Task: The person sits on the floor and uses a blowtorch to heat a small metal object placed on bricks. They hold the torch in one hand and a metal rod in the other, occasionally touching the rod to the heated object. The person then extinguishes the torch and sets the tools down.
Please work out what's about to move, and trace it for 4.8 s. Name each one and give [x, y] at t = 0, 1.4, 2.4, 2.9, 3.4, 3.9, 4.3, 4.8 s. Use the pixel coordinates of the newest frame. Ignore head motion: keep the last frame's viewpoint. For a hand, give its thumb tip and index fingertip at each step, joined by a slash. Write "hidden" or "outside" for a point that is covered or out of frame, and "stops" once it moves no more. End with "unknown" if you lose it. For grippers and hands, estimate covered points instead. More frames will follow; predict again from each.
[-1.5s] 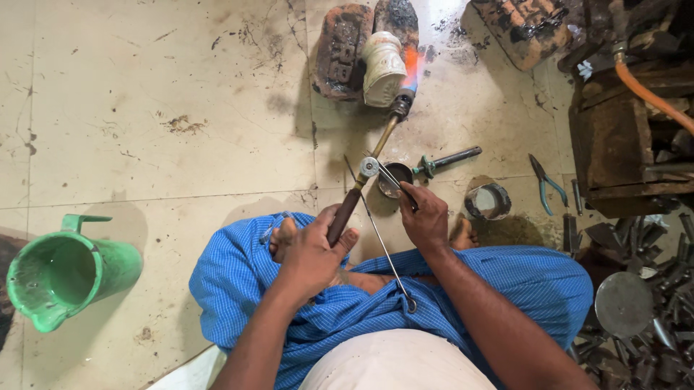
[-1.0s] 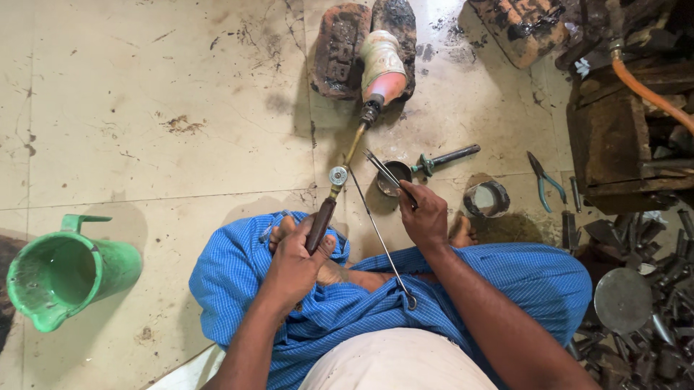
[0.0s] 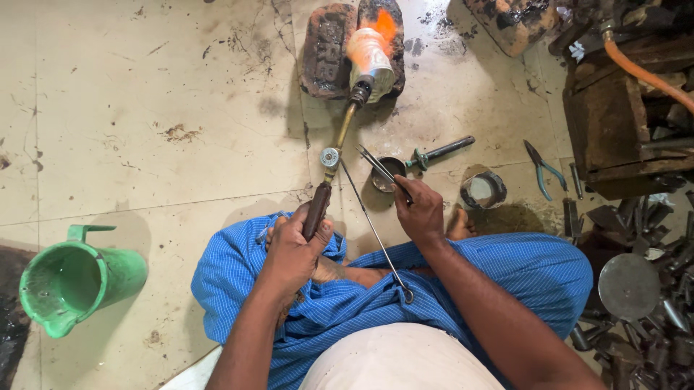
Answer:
brass blowtorch with brown handle: [332, 159] [328, 162] [330, 161] [337, 159] [324, 166] [315, 164] [317, 163] [310, 161]
long metal tweezers: [384, 172] [382, 172] [384, 172] [383, 172] [393, 154] [370, 113] [382, 109] [374, 106]
left hand: [336, 222]/[325, 207] [333, 220]/[324, 210] [334, 220]/[328, 213] [340, 219]/[330, 206] [327, 228]/[318, 215] [319, 225]/[313, 213] [321, 222]/[316, 211] [315, 221]/[309, 208]
right hand: [393, 187]/[397, 176] [392, 187]/[395, 177] [393, 187]/[396, 176] [393, 187]/[396, 175] [400, 168]/[404, 161] [378, 131]/[379, 126] [387, 127]/[385, 121] [378, 127]/[376, 122]

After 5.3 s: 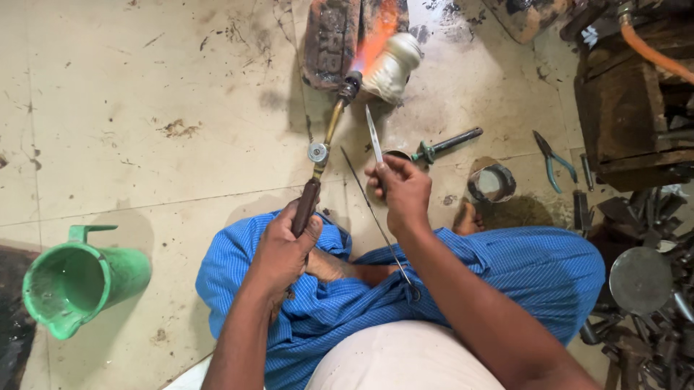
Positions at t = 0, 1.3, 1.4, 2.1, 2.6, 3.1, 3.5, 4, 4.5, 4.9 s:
brass blowtorch with brown handle: [320, 155] [312, 150] [310, 149] [289, 139] [336, 143] [330, 144] [330, 142] [330, 142] [333, 144] [339, 147]
long metal tweezers: [375, 141] [395, 133] [402, 133] [389, 72] [413, 144] [413, 174] stops
small silvery-white metal vessel: [391, 68] [404, 100] [406, 105] [373, 47] stops
left hand: [324, 214]/[318, 201] [316, 218]/[314, 202] [313, 216]/[312, 200] [299, 206]/[298, 192] [340, 205]/[331, 198] [337, 207]/[330, 200] [337, 209]/[328, 198] [337, 208]/[328, 200] [340, 210]/[331, 203] [347, 211]/[336, 202]
right hand: [386, 156]/[384, 152] [394, 148]/[394, 148] [400, 148]/[400, 148] [398, 84]/[400, 83] [423, 164]/[426, 155] [422, 191]/[428, 182] stops

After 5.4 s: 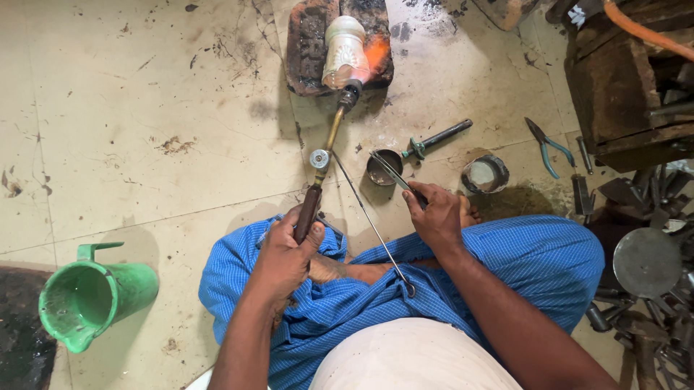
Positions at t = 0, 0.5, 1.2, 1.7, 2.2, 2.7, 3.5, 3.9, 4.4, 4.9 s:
brass blowtorch with brown handle: [321, 160] [305, 163] [308, 161] [310, 160] [309, 160] [310, 161] [292, 157] [298, 156] [291, 155] [290, 157]
left hand: [328, 221]/[319, 207] [307, 225]/[308, 214] [308, 224]/[309, 211] [309, 223]/[310, 212] [310, 222]/[311, 214] [311, 222]/[310, 215] [296, 224]/[298, 208] [300, 222]/[302, 208] [294, 221]/[297, 214] [293, 223]/[296, 221]

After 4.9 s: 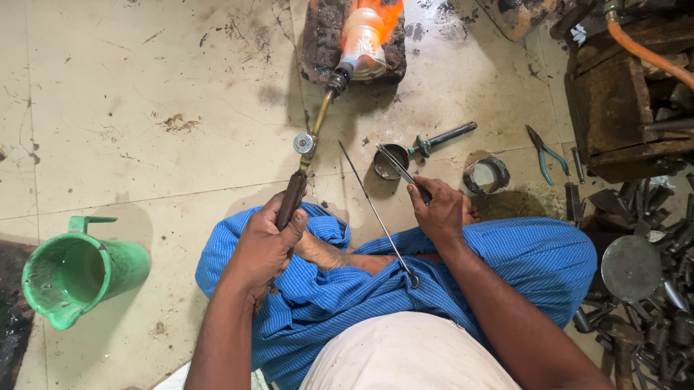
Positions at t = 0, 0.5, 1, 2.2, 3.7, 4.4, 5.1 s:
brass blowtorch with brown handle: [307, 144] [305, 147] [310, 137] [287, 146] [294, 153] [301, 151] [300, 150]
long metal tweezers: [401, 170] [401, 170] [403, 170] [378, 86] [406, 162] [403, 185] [403, 185]
left hand: [308, 211]/[306, 210] [306, 213]/[305, 205] [312, 206]/[309, 196] [294, 212]/[291, 200] [289, 218]/[294, 208] [296, 219]/[299, 204] [294, 219]/[297, 202]
right hand: [411, 187]/[416, 178] [411, 186]/[416, 178] [411, 186]/[416, 178] [383, 107]/[383, 100] [418, 181]/[418, 175] [415, 203]/[419, 195] [414, 202]/[418, 194]

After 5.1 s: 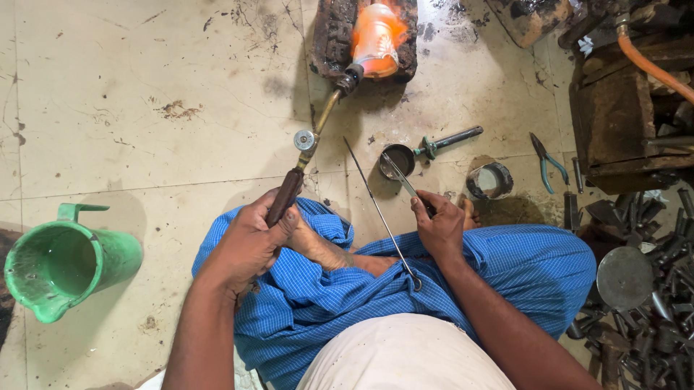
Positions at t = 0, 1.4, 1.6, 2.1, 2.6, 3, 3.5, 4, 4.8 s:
brass blowtorch with brown handle: [307, 141] [300, 137] [307, 138] [316, 138] [311, 134] [289, 129] [264, 128] [263, 128] [319, 118]
long metal tweezers: [404, 182] [404, 181] [404, 180] [404, 181] [403, 179] [404, 180] [379, 99] [380, 83] [402, 99]
small silvery-white metal vessel: [375, 40] [375, 40] [375, 40] [375, 40] [375, 40] [375, 40] [375, 40] [374, 43] [388, 47]
left hand: [300, 211]/[301, 194] [295, 207]/[295, 201] [301, 209]/[300, 191] [308, 208]/[305, 191] [303, 205]/[303, 191] [287, 193]/[289, 184] [270, 195]/[272, 187] [267, 197]/[272, 189] [316, 187]/[315, 177]
right hand: [416, 199]/[419, 192] [416, 199]/[419, 192] [415, 199]/[419, 191] [415, 198]/[418, 190] [414, 198]/[418, 190] [415, 197]/[418, 189] [387, 118]/[391, 111] [388, 105]/[388, 99] [409, 119]/[408, 114]

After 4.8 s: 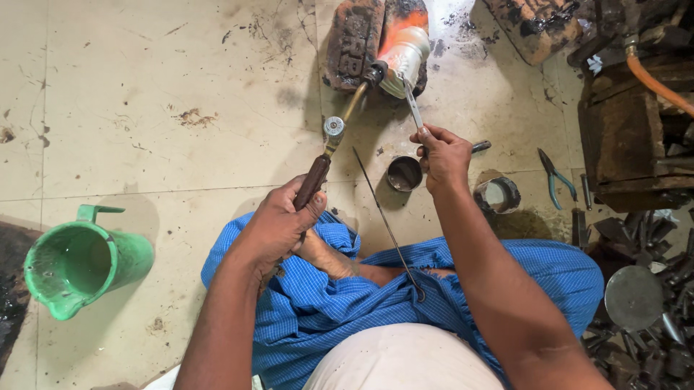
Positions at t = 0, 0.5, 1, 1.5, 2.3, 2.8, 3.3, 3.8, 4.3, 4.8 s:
brass blowtorch with brown handle: [335, 128] [321, 118] [326, 123] [328, 128] [351, 128] [368, 131] [353, 147] [337, 137] [357, 161] [342, 137]
long metal tweezers: [414, 110] [411, 101] [400, 101] [425, 107] [437, 97] [453, 136] [446, 159] [440, 164] [444, 153] [451, 145]
left hand: [329, 195]/[328, 185] [320, 189]/[318, 182] [323, 191]/[321, 189] [327, 194]/[321, 196] [344, 195]/[338, 195] [356, 197]/[352, 186] [347, 211]/[338, 197] [333, 203]/[328, 194] [345, 222]/[336, 208] [340, 202]/[330, 195]
right hand: [421, 130]/[420, 126] [416, 124]/[414, 119] [401, 125]/[398, 122] [436, 120]/[434, 113] [450, 114]/[448, 107] [465, 161]/[463, 155] [457, 176]/[456, 170] [452, 181]/[450, 176] [454, 175]/[452, 167] [455, 173]/[454, 166]

